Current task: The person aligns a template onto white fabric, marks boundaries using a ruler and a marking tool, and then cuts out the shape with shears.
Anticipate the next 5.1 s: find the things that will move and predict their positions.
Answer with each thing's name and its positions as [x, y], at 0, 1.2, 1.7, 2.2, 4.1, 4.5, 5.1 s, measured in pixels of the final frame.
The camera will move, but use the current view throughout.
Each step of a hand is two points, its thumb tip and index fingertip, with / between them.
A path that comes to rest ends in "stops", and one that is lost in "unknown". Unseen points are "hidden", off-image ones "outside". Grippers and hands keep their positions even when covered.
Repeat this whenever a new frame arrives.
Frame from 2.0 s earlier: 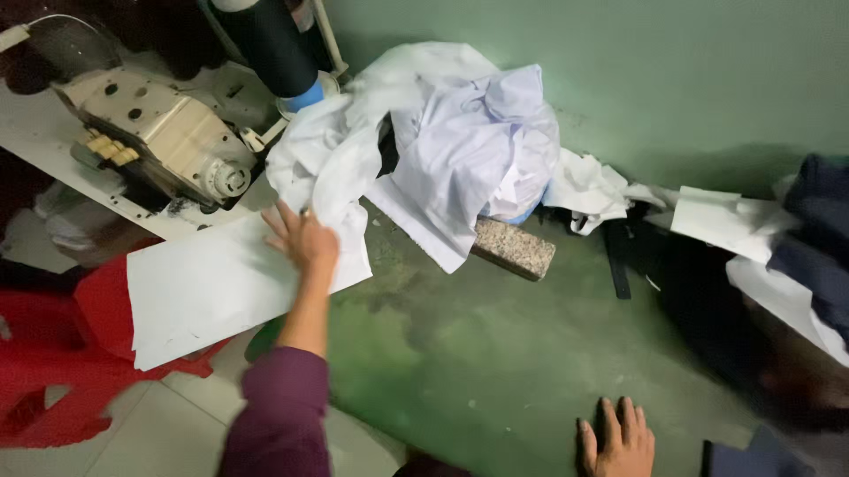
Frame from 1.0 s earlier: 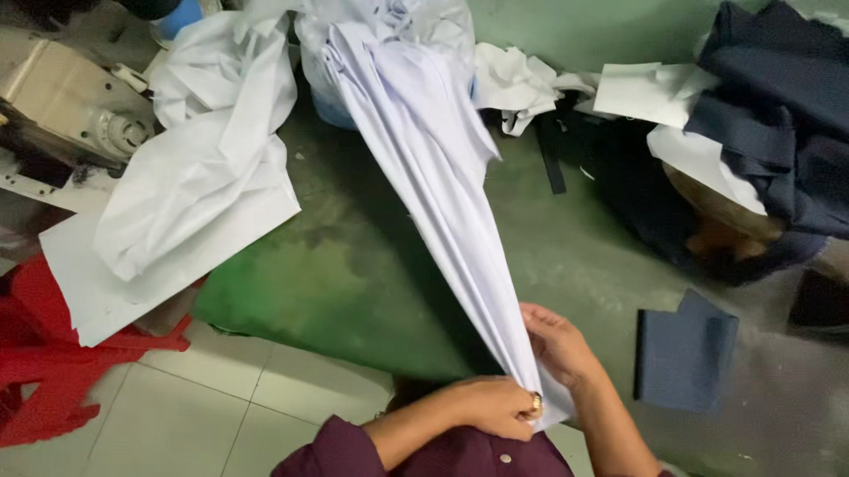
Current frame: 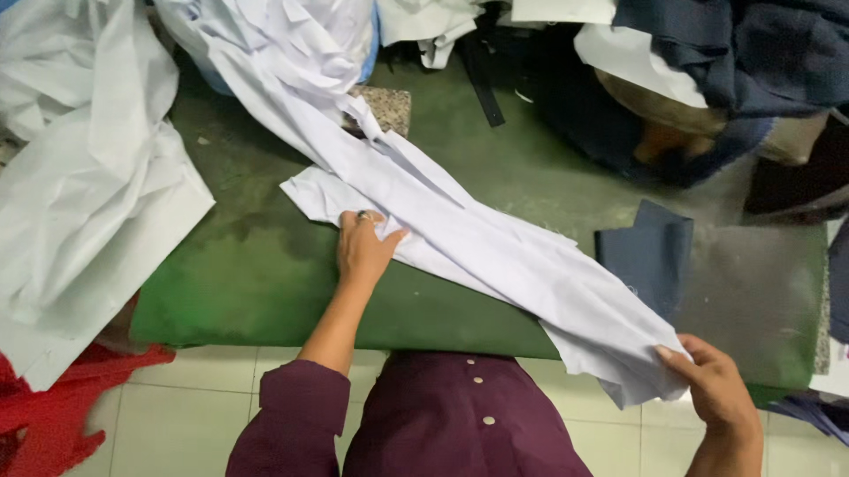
pale lavender-white fabric piece: [484, 252] [487, 359] [509, 181] [495, 145] [412, 40] [442, 140] [405, 198]
left hand: [400, 231]/[379, 224] [478, 373]/[479, 375] [310, 17]/[326, 38] [221, 160]/[203, 137] [119, 94]/[108, 38] [54, 260]/[81, 203] [227, 319]/[236, 305]
right hand: [661, 349]/[654, 353] [726, 341]/[741, 343] [655, 219]/[710, 221] [727, 300]/[735, 274] unknown

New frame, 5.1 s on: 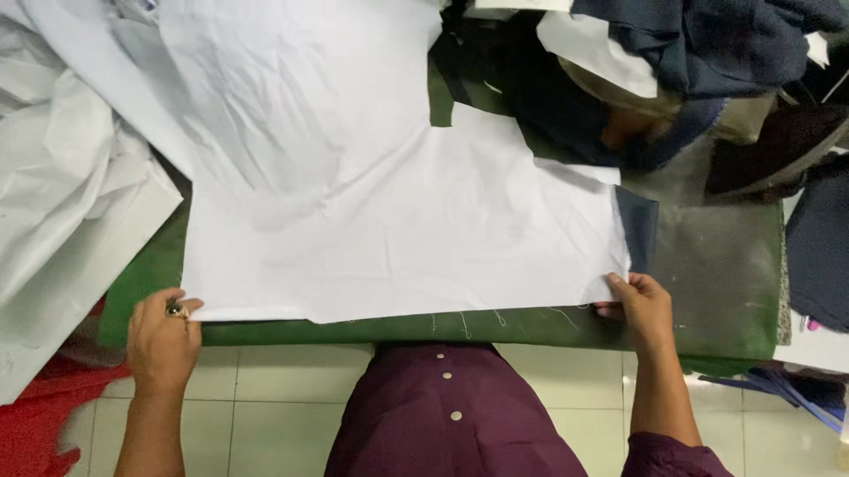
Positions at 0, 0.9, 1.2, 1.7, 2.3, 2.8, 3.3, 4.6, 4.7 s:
pale lavender-white fabric piece: [371, 192] [369, 203] [366, 205] [365, 208] [364, 208] [434, 199] [478, 201] [469, 220] [474, 244]
dark navy fabric template: [639, 228] [671, 255] [501, 240] [473, 250] [551, 233] [660, 256] stops
left hand: [191, 319]/[200, 305] [398, 281]/[390, 246] [246, 271]/[192, 260] [180, 279]/[176, 289] [166, 284]/[149, 294] [523, 258]/[525, 239] [453, 186]/[435, 148] [386, 291]/[389, 286] [351, 286]/[353, 276]
right hand: [610, 276]/[622, 282] [708, 223]/[699, 251] [587, 230]/[583, 237] [630, 282]/[641, 259] [633, 250]/[631, 261] [598, 216]/[540, 223] [593, 265]/[594, 276] [626, 305]/[619, 285] [722, 303]/[729, 267]

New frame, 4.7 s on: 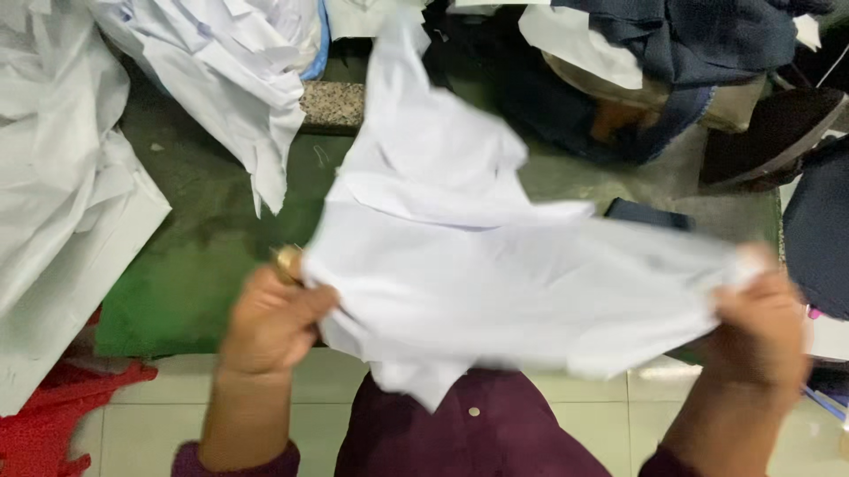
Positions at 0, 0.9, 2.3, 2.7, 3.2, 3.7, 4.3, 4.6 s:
pale lavender-white fabric piece: [464, 245] [493, 212] [494, 40] [439, 145] [427, 197] [429, 195] [415, 186] [415, 182]
left hand: [333, 297]/[334, 287] [446, 213]/[472, 211] [143, 5]/[104, 22] [341, 237]/[340, 245] [340, 267]/[335, 281] [338, 196]/[302, 170] [436, 243]/[422, 206] [444, 247]/[427, 201]
right hand: [709, 300]/[715, 264] [494, 272]/[468, 246] [740, 60]/[764, 60] [527, 235]/[541, 230] [534, 257]/[557, 258] [526, 163]/[538, 156] [436, 211]/[436, 191] [490, 210]/[483, 203]

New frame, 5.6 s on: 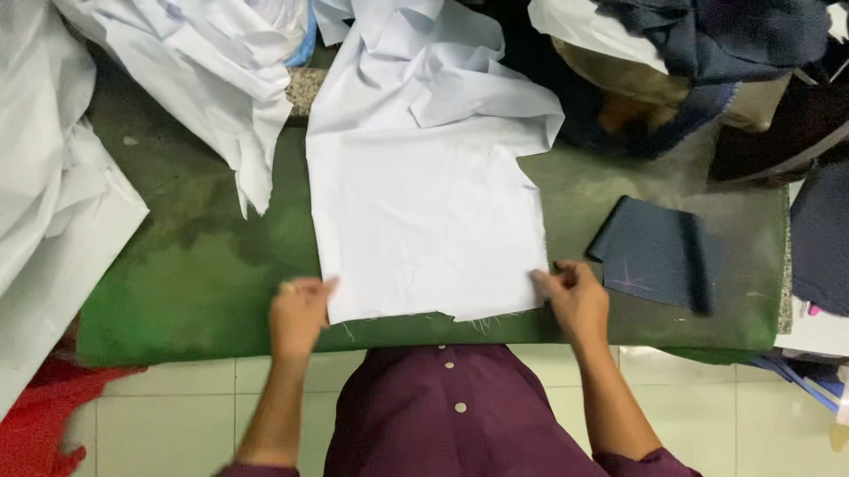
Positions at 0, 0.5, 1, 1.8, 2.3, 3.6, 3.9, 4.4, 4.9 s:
dark navy fabric template: [654, 254] [654, 254] [654, 254] [654, 254] [654, 254] [654, 254] [653, 250] [554, 263] [421, 258]
left hand: [341, 282]/[330, 293] [331, 235]/[311, 225] [488, 263]/[479, 218] [313, 159]/[308, 162] [330, 255]/[311, 256] [428, 251]/[415, 226] [527, 362]/[509, 345] [462, 275]/[430, 223] [343, 238]/[319, 221]
right hand: [534, 273]/[556, 270] [528, 226]/[540, 204] [548, 164]/[558, 161] [505, 188]/[524, 195] [509, 253]/[534, 266] [716, 265]/[723, 266] [696, 261]/[706, 279] [558, 237]/[573, 251] [503, 247]/[509, 251]

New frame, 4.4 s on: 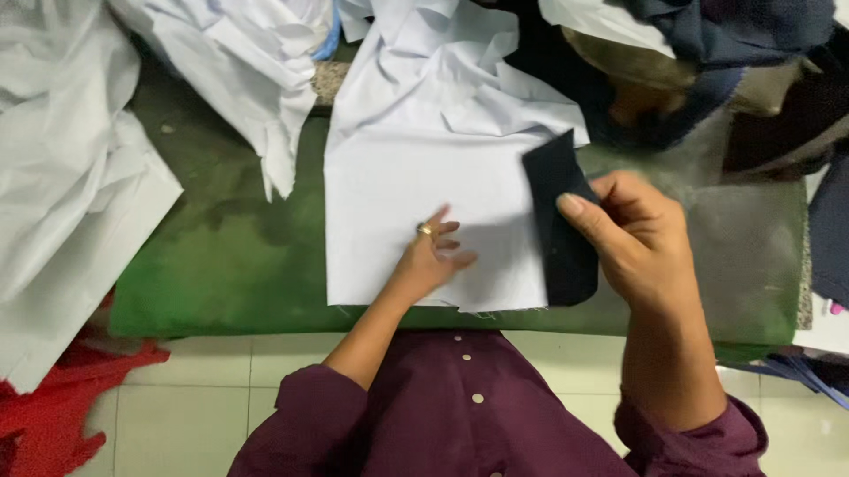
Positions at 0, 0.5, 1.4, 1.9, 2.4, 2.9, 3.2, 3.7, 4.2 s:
dark navy fabric template: [562, 223] [436, 244] [438, 240] [437, 243] [436, 242] [435, 171] [433, 206] stops
left hand: [476, 255]/[445, 208] [362, 223]/[339, 207] [354, 234]/[342, 234] [354, 234]/[340, 239] [355, 234]/[341, 237] [270, 183]/[326, 192] [347, 227]/[339, 221] [349, 235]/[336, 220] [347, 238]/[334, 221]
right hand: [566, 202]/[581, 216] [516, 235]/[522, 238] [518, 244]/[535, 255] [521, 248]/[536, 259] [519, 248]/[535, 260] [592, 164]/[557, 189] [517, 219]/[524, 217] [518, 229]/[523, 223] [522, 228]/[527, 223]

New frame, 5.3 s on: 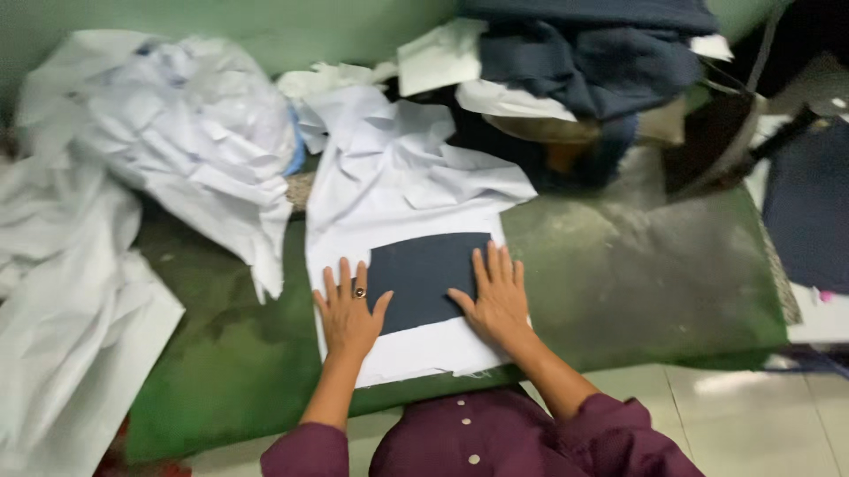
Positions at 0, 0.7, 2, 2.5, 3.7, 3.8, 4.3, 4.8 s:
pale lavender-white fabric piece: [405, 219] [394, 210] [385, 200] [393, 211] [377, 244] stops
shears with blue-gray handles: hidden hidden hidden [403, 144] [571, 236] [562, 236] stops
left hand: [392, 295]/[362, 265] [363, 231]/[348, 231] [346, 150]/[337, 115] [379, 127]/[383, 121] [311, 380]/[277, 364] [300, 377]/[264, 369] [330, 384]/[314, 363] [518, 320]/[507, 322]
right hand: [450, 291]/[476, 253] [434, 175]/[453, 138] [417, 107]/[420, 76] [419, 138]/[410, 130] [604, 305]/[595, 263] [536, 314]/[541, 275] [470, 381]/[476, 364] outside

